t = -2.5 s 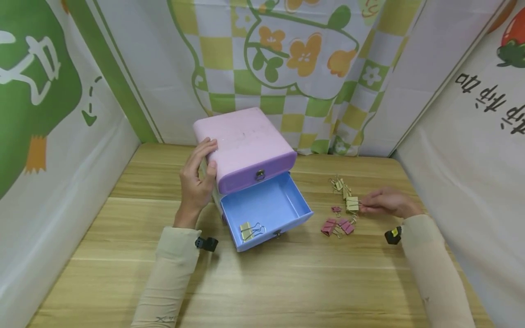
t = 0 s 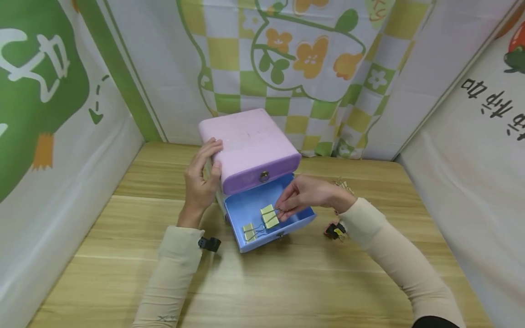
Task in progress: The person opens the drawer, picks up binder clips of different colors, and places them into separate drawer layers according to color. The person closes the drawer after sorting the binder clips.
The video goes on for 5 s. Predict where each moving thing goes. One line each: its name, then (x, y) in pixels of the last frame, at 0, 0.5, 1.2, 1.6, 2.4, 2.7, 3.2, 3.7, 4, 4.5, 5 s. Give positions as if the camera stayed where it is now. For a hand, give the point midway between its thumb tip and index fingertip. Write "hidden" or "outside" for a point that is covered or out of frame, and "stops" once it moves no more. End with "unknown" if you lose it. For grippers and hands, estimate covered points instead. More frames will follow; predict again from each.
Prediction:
large yellow binder clip: (270, 216) (259, 226) stops
yellow binder clip: (351, 197) (351, 197) (351, 197) (351, 197) (351, 197) (351, 197) (349, 199) (349, 206) (344, 207) (339, 201) (337, 189)
right hand: (272, 208) (259, 217) (270, 206) (302, 178) (332, 181) (337, 185) (340, 192) (340, 197) (337, 199) (337, 195) (338, 188)

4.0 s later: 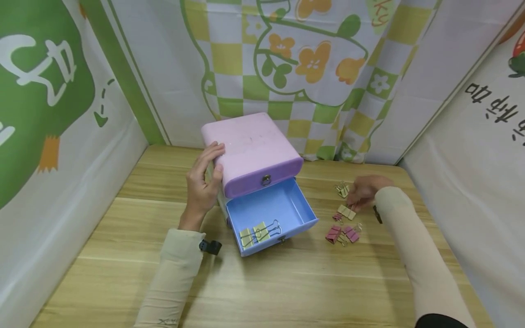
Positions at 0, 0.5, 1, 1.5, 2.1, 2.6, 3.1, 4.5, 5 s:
yellow binder clip: (346, 211) (341, 205) (339, 193) (325, 179) (285, 204) (272, 221) stops
right hand: (339, 203) (339, 199) (340, 192) (327, 177) (287, 197) (271, 213) (283, 198) (330, 180) (332, 187)

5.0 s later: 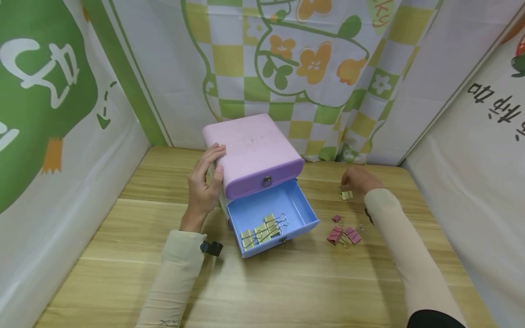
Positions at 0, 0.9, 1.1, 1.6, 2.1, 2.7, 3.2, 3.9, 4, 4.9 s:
yellow binder clip: (346, 195) (352, 201) (353, 197) (346, 189) (330, 190) (300, 209) (286, 222) stops
right hand: (334, 188) (349, 197) (351, 194) (346, 185) (329, 185) (300, 202) (285, 213) (300, 206) (302, 208) (282, 248)

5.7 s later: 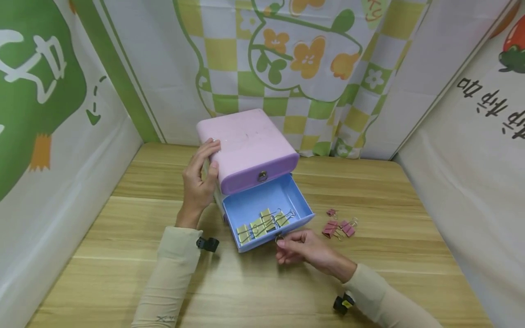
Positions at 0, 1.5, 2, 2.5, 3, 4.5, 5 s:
blue plastic drawer: (267, 213) (260, 195) (257, 190) stops
right hand: (270, 244) (256, 207) (252, 198) (251, 198) (251, 196) (254, 207) (253, 207)

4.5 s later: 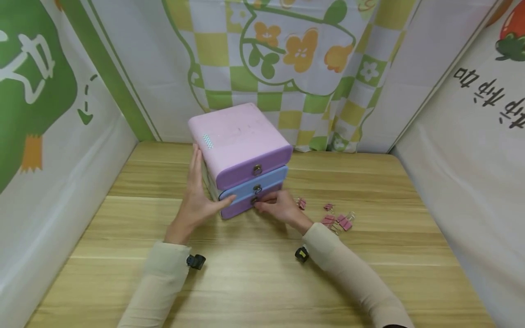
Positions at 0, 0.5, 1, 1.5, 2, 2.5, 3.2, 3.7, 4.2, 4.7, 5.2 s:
purple plastic drawer: (251, 201) (251, 202) (252, 203) (255, 208) (259, 215) (261, 219) stops
left hand: (212, 175) (212, 173) (212, 173) (212, 173) (212, 173) (212, 173) (193, 154) (202, 147) stops
right hand: (250, 204) (249, 204) (251, 205) (257, 215) (264, 228) (269, 237) (303, 212) (294, 192) (290, 203) (291, 203) (295, 194)

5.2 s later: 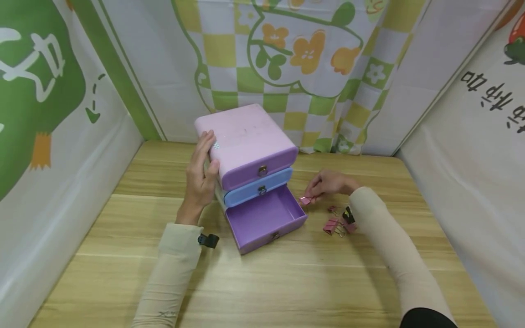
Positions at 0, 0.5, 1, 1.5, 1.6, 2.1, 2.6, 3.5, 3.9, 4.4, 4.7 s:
pink binder clip: (305, 200) (297, 188) (273, 206) (256, 229) (254, 233) (247, 238) stops
right hand: (299, 195) (292, 183) (270, 200) (253, 222) (250, 225) (243, 232) (248, 222) (306, 201) (326, 201) (326, 207) (323, 206)

